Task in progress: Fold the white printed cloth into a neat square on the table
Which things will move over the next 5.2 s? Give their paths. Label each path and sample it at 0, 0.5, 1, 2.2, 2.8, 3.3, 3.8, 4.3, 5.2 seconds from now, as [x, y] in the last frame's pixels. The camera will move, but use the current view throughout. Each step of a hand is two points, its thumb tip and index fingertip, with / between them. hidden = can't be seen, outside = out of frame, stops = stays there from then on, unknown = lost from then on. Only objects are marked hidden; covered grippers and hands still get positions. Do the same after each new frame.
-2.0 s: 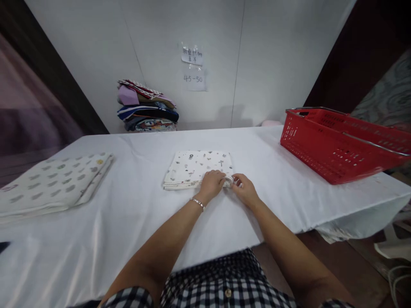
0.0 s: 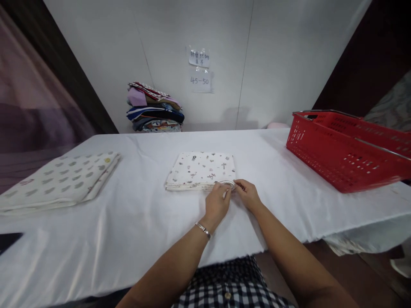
left hand: [230, 190]/[233, 188] [233, 185]/[234, 191] [233, 185]/[234, 190] [233, 187]/[235, 187] [233, 190]/[237, 191] [220, 190]/[223, 189] [174, 180]/[170, 184] [171, 181]/[167, 186] [178, 184]/[177, 176]
right hand: [236, 186]/[232, 183] [235, 185]/[232, 184] [237, 184]/[235, 187] [236, 187]/[235, 189] [235, 189]/[236, 190] [233, 189]/[236, 192] [232, 187]/[235, 186] [234, 186]/[236, 185] [242, 183]/[241, 178]

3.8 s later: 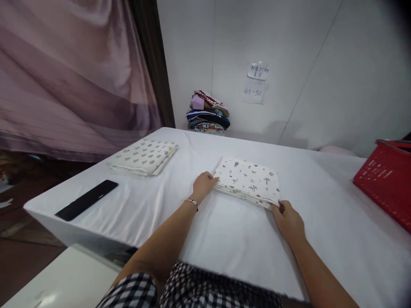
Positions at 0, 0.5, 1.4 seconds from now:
left hand: [217, 178]/[213, 180] [214, 178]/[210, 182] [220, 183]/[220, 176]
right hand: [273, 205]/[276, 205] [275, 205]/[277, 204] [286, 205]/[285, 199]

